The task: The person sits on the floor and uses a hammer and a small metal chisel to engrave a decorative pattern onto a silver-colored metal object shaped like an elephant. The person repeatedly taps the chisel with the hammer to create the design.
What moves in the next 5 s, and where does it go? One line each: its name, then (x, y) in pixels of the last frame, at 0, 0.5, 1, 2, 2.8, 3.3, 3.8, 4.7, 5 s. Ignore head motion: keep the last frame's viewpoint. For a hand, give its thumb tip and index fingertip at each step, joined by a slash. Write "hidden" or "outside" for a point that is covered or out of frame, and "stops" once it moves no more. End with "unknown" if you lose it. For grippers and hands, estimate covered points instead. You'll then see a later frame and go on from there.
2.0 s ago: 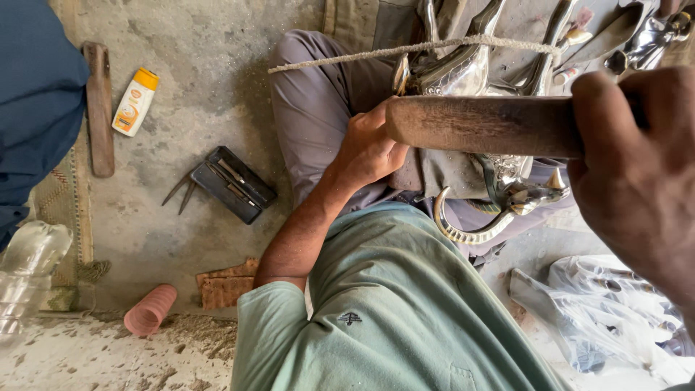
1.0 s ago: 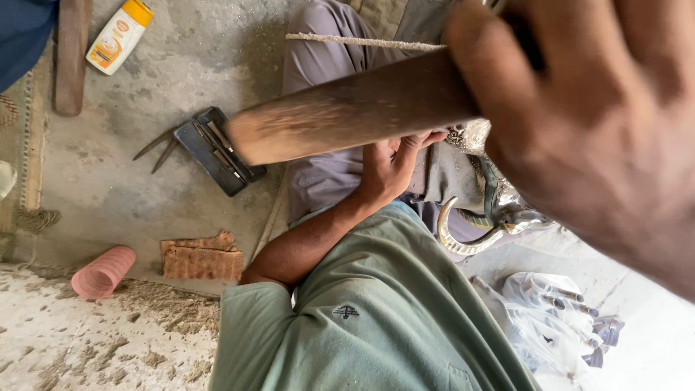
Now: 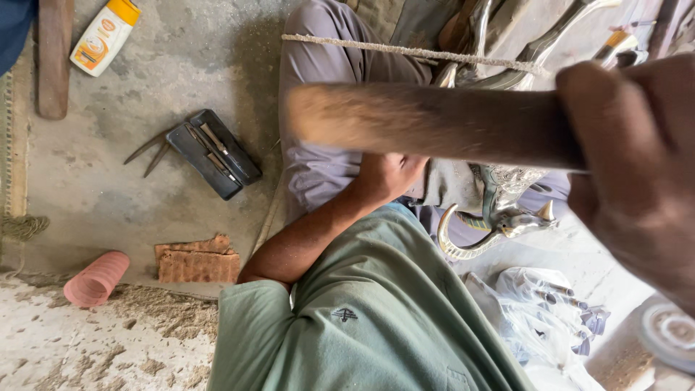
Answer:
flat wooden mallet stick: (500, 126) (554, 104) (551, 124) (535, 166) (526, 143) (442, 100) (446, 99) (478, 118) (508, 117)
left hand: (434, 143)/(429, 133) (449, 138)/(448, 124) (442, 149)/(435, 133) (430, 148)/(434, 130) (432, 144)/(423, 145) (427, 137)/(425, 119) (432, 139)/(427, 121) (430, 142)/(429, 129) (432, 146)/(424, 131)
right hand: (582, 115)/(568, 96) (610, 112)/(603, 87) (595, 126)/(609, 96) (599, 171)/(604, 150) (590, 126)/(599, 99) (492, 87)/(512, 75) (519, 82)/(562, 98) (537, 116)/(569, 99) (559, 118)/(587, 105)

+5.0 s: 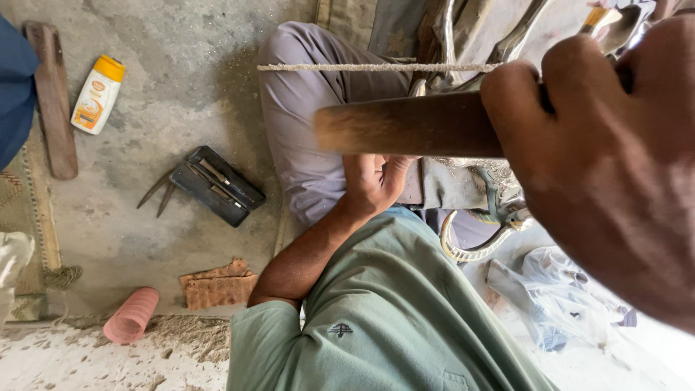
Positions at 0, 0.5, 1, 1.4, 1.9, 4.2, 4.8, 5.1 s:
flat wooden mallet stick: (462, 125) (451, 142) (500, 113) (521, 99) (520, 95) (584, 230) (596, 212) (596, 225)
small metal chisel: hidden hidden hidden hidden (416, 139) (340, 97) (349, 92) (314, 116)
thin beige rope: (410, 67) (410, 67) (410, 67) (410, 67) (410, 67) (410, 67) (476, 85) (475, 73)
left hand: (411, 152)/(401, 139) (409, 149)/(404, 135) (420, 146)/(416, 135) (432, 144)/(422, 133) (433, 147)/(427, 141) (357, 113)/(345, 77) (356, 109)/(346, 94) (315, 133)/(305, 120)
right hand: (513, 120)/(539, 103) (522, 118)/(515, 87) (573, 118)/(574, 82) (615, 95)/(594, 67) (584, 104)/(585, 63) (600, 196)/(604, 194) (569, 207)/(569, 205) (568, 220)/(565, 217)

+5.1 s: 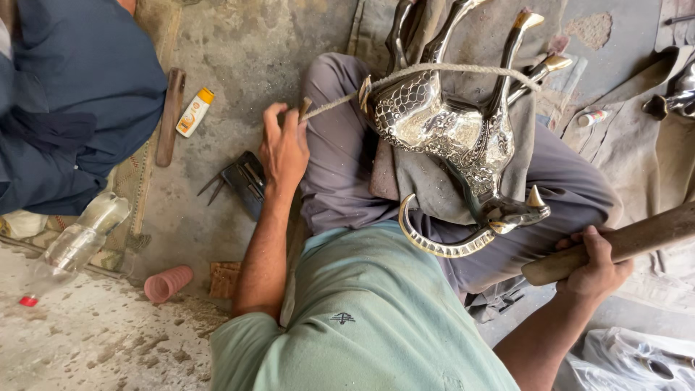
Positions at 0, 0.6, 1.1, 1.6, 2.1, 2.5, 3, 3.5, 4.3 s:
flat wooden mallet stick: (632, 240) (621, 215) (617, 71) outside (545, 5) outside (500, 42) (511, 29) (580, 93)
small metal chisel: (304, 111) (306, 96) (382, 41) (394, 37) (396, 40) (396, 41) (395, 50) (400, 53) (416, 65)
left hand: (305, 124)/(297, 113) (329, 108)/(317, 92) (386, 72)/(386, 28) (396, 67)/(391, 31) (396, 69)/(395, 34) (396, 71)/(394, 39) (394, 75)/(399, 40) (396, 79)/(402, 43) (402, 77)/(419, 55)
right hand: (591, 233)/(590, 232) (573, 215)/(589, 215) (573, 137)/(627, 88) (539, 70)/outside (550, 54)/outside (553, 45)/outside (553, 67)/outside (545, 72)/outside (524, 119)/(556, 83)

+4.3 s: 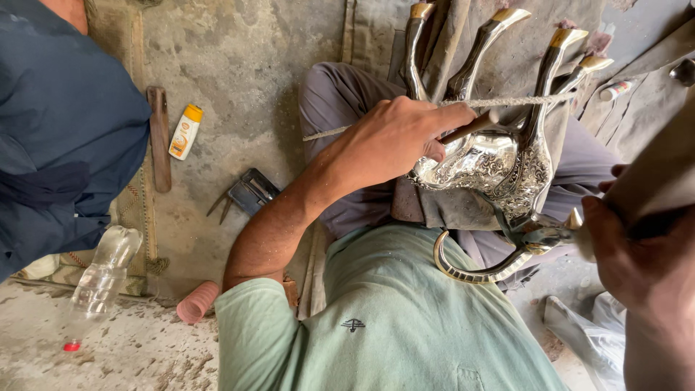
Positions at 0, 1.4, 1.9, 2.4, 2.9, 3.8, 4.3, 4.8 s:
flat wooden mallet stick: (657, 185) (516, 105) (504, 114) (499, 119) (526, 137) (674, 198) (656, 199) outside
small metal chisel: (465, 130) (412, 140) (410, 143) (407, 145) (381, 142) (334, 137) (390, 146) (390, 172)
left hand: (448, 141)/(469, 120) (425, 155)/(413, 144) (420, 159)/(415, 148) (417, 158)/(410, 148) (424, 162)/(417, 136) (359, 149)/(344, 130) (407, 163)/(392, 124) (412, 168)/(398, 153)
right hand: (587, 198)/(629, 167) (582, 87)/(557, 30) (586, 124)/(570, 62) (575, 143)/(574, 74) (594, 149)/(585, 89) (620, 210)/(643, 203) (606, 205)/(624, 202) (660, 195)/outside

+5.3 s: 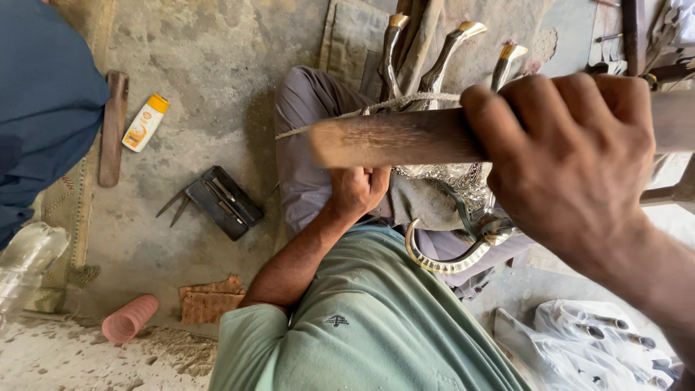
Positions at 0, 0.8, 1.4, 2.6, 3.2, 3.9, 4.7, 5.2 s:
flat wooden mallet stick: (456, 136) (463, 154) (471, 152) (463, 148) (437, 148) (409, 131) (406, 144) (406, 146)
left hand: (387, 151)/(382, 152) (397, 159)/(386, 144) (397, 161)/(390, 146) (394, 169)/(388, 158) (394, 178)/(384, 154) (384, 177)/(378, 162) (396, 183)/(391, 162) (394, 182)/(397, 171)
right hand: (484, 105)/(476, 89) (505, 147)/(524, 129) (537, 151)/(537, 141) (507, 155)/(502, 119) (497, 158)/(492, 107) (439, 122)/(446, 105) (453, 126)/(447, 101) (458, 135)/(447, 104)

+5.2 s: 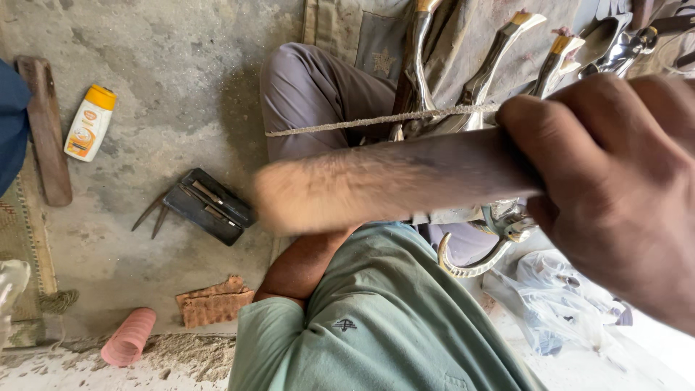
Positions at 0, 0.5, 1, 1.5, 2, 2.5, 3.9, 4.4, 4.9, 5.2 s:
flat wooden mallet stick: (456, 172) (471, 165) (442, 185) (507, 185) (595, 190) (580, 148) (617, 148) (598, 155) (549, 167) (594, 165)
small metal chisel: hidden hidden hidden hidden (456, 153) (487, 155) (479, 149) (483, 150) (475, 159) (474, 147)
left hand: (411, 181)/(411, 166) (414, 183)/(411, 168) (415, 185)/(408, 172) (386, 163)/(369, 153) (467, 171)/(471, 138) (489, 176)/(499, 145) (485, 170)/(492, 139) (491, 172)/(493, 141) (483, 176)/(477, 157) (485, 170)/(485, 140)
right hand: (524, 161)/(518, 127) (535, 165)/(535, 116) (507, 167)/(507, 122) (560, 194)/(593, 147) (556, 223)/(565, 218) (586, 178)/(602, 156) (606, 171)/(611, 127) (585, 182)/(605, 135) (584, 186)/(593, 149) (597, 196)/(610, 154)

